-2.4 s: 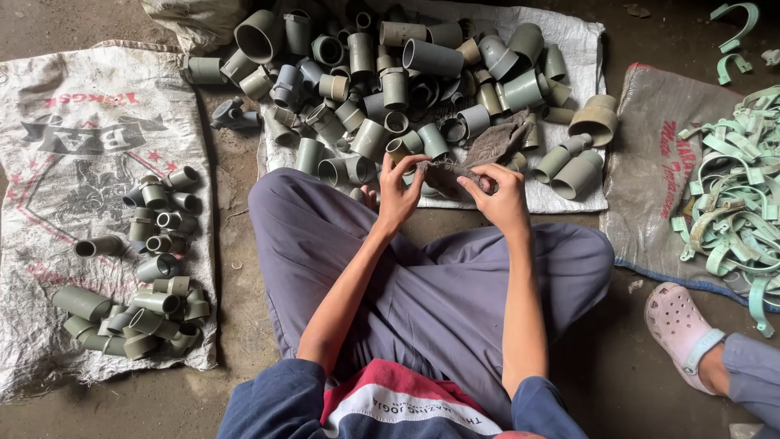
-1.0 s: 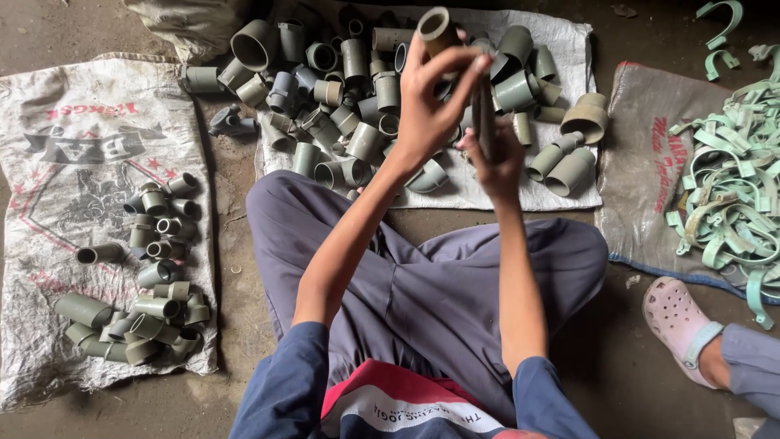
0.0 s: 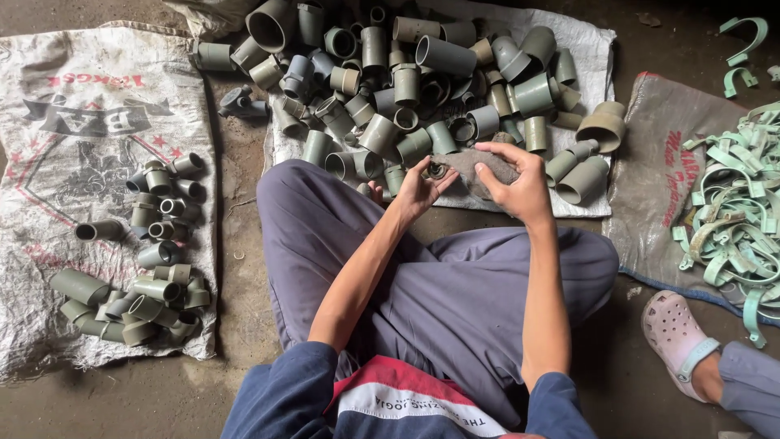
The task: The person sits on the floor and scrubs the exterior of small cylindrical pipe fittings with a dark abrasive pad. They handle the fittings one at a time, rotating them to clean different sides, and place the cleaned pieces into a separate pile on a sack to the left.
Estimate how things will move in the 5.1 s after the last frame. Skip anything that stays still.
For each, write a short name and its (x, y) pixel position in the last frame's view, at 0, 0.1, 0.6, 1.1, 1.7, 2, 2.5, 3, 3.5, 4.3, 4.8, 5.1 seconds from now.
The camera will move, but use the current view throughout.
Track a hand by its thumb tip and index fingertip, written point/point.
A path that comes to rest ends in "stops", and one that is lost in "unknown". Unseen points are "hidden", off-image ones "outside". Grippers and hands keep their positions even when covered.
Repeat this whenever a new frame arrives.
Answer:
dark gray-brown scrubbing cloth: (475, 169) (475, 169) (480, 165) (487, 162) (492, 166) (490, 166) (494, 166) (491, 168) (485, 175) (486, 173) (484, 178) (483, 181)
small olive-brown pipe fitting: (435, 172) (434, 172) (432, 155) (433, 164) (437, 158) (439, 159) (443, 154) (448, 155) (446, 158) (451, 158) (443, 161) (454, 160)
left hand: (431, 155)/(438, 163) (429, 155)/(437, 163) (448, 158)/(430, 138) (444, 164)/(433, 155) (441, 159)/(434, 142) (441, 161)/(435, 140) (443, 159)/(439, 136) (447, 157)/(443, 137) (450, 162)/(437, 140) (451, 158)/(455, 150) (444, 165)/(449, 161) (452, 161)/(459, 145)
right hand: (479, 166)/(475, 144) (475, 168)/(470, 148) (457, 181)/(473, 173) (452, 175)/(452, 168) (446, 179)/(444, 174) (443, 181)/(440, 178) (444, 180)/(443, 168) (445, 181)/(446, 182) (447, 189)/(446, 182) (452, 189)/(449, 180) (445, 191)/(442, 184) (458, 186)/(458, 184)

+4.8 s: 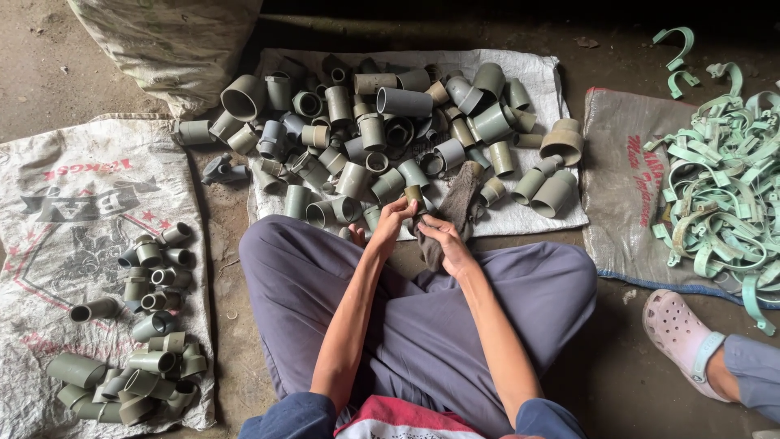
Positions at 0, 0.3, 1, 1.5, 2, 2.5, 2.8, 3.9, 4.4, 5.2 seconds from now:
dark gray-brown scrubbing cloth: (451, 210) (448, 213) (451, 210) (453, 193) (457, 193) (457, 231) (448, 232) (408, 252) (436, 231) (449, 225)
small olive-brown pipe fitting: (414, 198) (420, 197) (418, 194) (414, 189) (420, 197) (336, 217) (193, 288) hidden (110, 360) (110, 360)
left hand: (416, 201)/(420, 197) (418, 199)/(423, 183) (414, 195)/(414, 189) (414, 194)/(412, 185) (423, 204)/(421, 193) (336, 220)/(325, 201) (195, 288)/(185, 283) (107, 343)/(102, 358) (128, 289)/(117, 328) (280, 226)/(273, 222)
right hand: (417, 227)/(413, 221) (425, 221)/(425, 220) (431, 215)/(424, 212) (431, 214)/(430, 190) (434, 212)/(430, 188) (469, 209)/(474, 188) (456, 215)/(461, 196) (437, 255)/(423, 241) (449, 224)/(473, 200) (479, 215)/(490, 214)

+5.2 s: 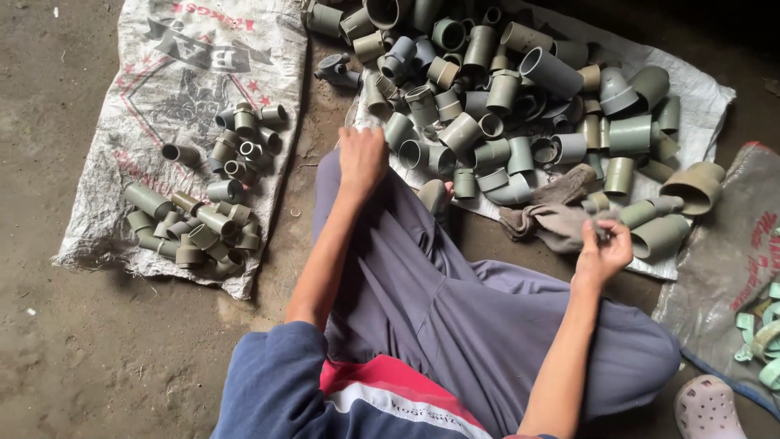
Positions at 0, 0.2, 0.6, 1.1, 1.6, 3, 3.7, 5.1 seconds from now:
dark gray-brown scrubbing cloth: (551, 215) (555, 214) (552, 216) (535, 208) (571, 218) (559, 210) (555, 208) (555, 202)
left hand: (383, 144)/(378, 138) (419, 181)/(414, 176) (468, 280)/(451, 244) (460, 359)/(463, 350) (472, 348)/(460, 319) (495, 176)/(478, 178) (523, 135)/(517, 106) (501, 60)/(480, 59)
right hand: (590, 218)/(604, 222) (594, 217)/(607, 220) (580, 202)/(596, 201) (554, 177)/(570, 178) (624, 228)/(636, 234) (594, 202)/(607, 200) (586, 194)/(599, 190) (586, 184)/(598, 178)

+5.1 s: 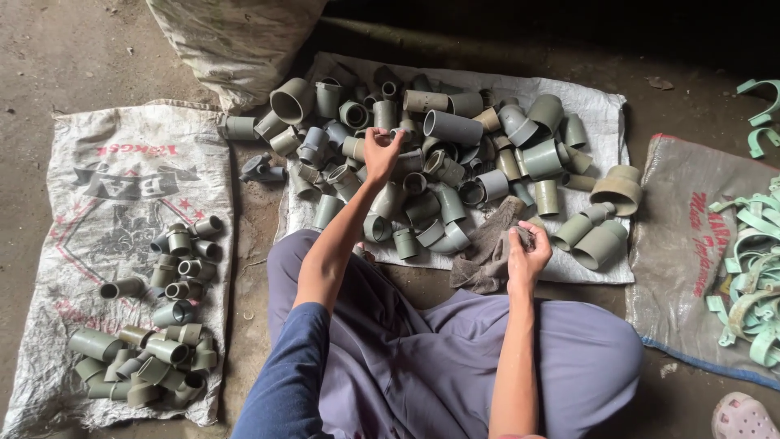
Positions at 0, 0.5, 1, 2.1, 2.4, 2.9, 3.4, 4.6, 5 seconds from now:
small gray-green pipe fitting: hidden hidden hidden hidden hidden hidden hidden (347, 114) (351, 144)
tan threaded pipe fitting: (355, 149) (355, 149) (355, 149) (359, 152) (360, 141) (410, 177) stops
small blue-gray pipe fitting: (384, 138) (373, 144) (402, 216) hidden hidden hidden hidden hidden hidden
left hand: (404, 133)/(387, 134) (379, 144)/(369, 140) (410, 216)/(399, 207) (379, 165)/(353, 136) (359, 145)/(345, 132) (420, 188)/(413, 165) (401, 161)/(394, 162) (362, 124)/(341, 93) (350, 136)/(339, 129)

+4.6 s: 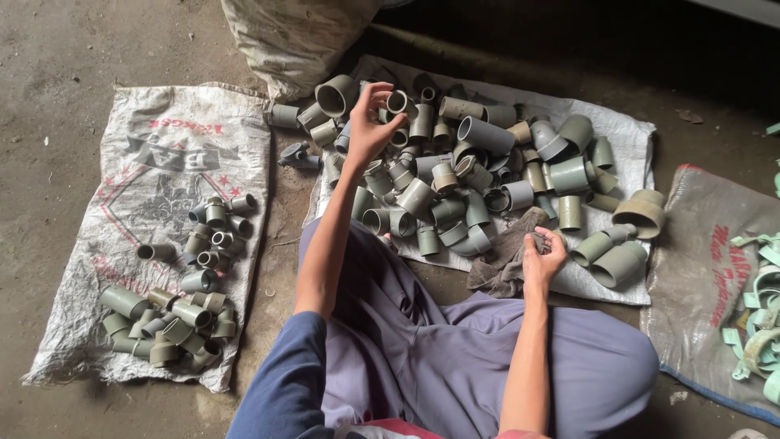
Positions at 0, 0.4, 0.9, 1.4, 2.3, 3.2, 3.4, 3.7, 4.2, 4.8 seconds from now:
dark gray-brown scrubbing cloth: (507, 256) (506, 255) (505, 255) (518, 255) (513, 251) (510, 239) stops
small gray-green pipe fitting: (396, 102) (395, 131) (405, 151) (446, 200) (455, 226) (467, 234) (467, 231) (472, 234) (468, 238) (457, 234)
left hand: (408, 113)/(393, 82) (396, 122)/(385, 117) (411, 165)/(405, 140) (449, 192)/(449, 179) (455, 214)/(461, 204) (469, 232)/(464, 214) (469, 233)/(465, 217) (474, 238)/(475, 219) (468, 236)/(471, 218) (468, 224)/(468, 216)
right hand: (531, 233)/(540, 225) (530, 233)/(539, 225) (529, 235)/(539, 227) (548, 230)/(573, 218) (548, 234)/(553, 238) (478, 234)/(481, 226) (477, 237)/(479, 226) (488, 237)/(488, 229) (484, 236)/(486, 230) (483, 225)/(481, 221)

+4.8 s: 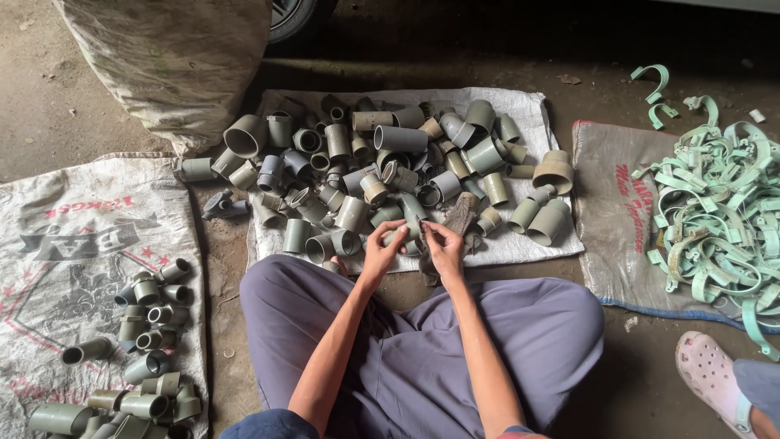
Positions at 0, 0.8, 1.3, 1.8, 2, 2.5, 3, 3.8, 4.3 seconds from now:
small gray-green pipe fitting: (400, 240) (392, 231) (398, 230) (397, 226) (397, 228) (373, 217) (407, 217) (397, 222) (406, 222)
left hand: (407, 228)/(406, 221) (399, 226)/(389, 215) (402, 226)/(400, 225) (401, 229)/(400, 220) (406, 229)/(402, 218) (375, 218)/(381, 218) (400, 224)/(407, 212) (384, 219)/(396, 212) (403, 226)/(406, 213)
right hand: (421, 225)/(419, 222) (392, 245)/(393, 242) (402, 244)/(403, 246) (405, 241)/(410, 241) (405, 244)/(403, 245) (433, 228)/(432, 226) (408, 230)/(413, 220) (423, 222)/(435, 215) (407, 239)/(417, 217)

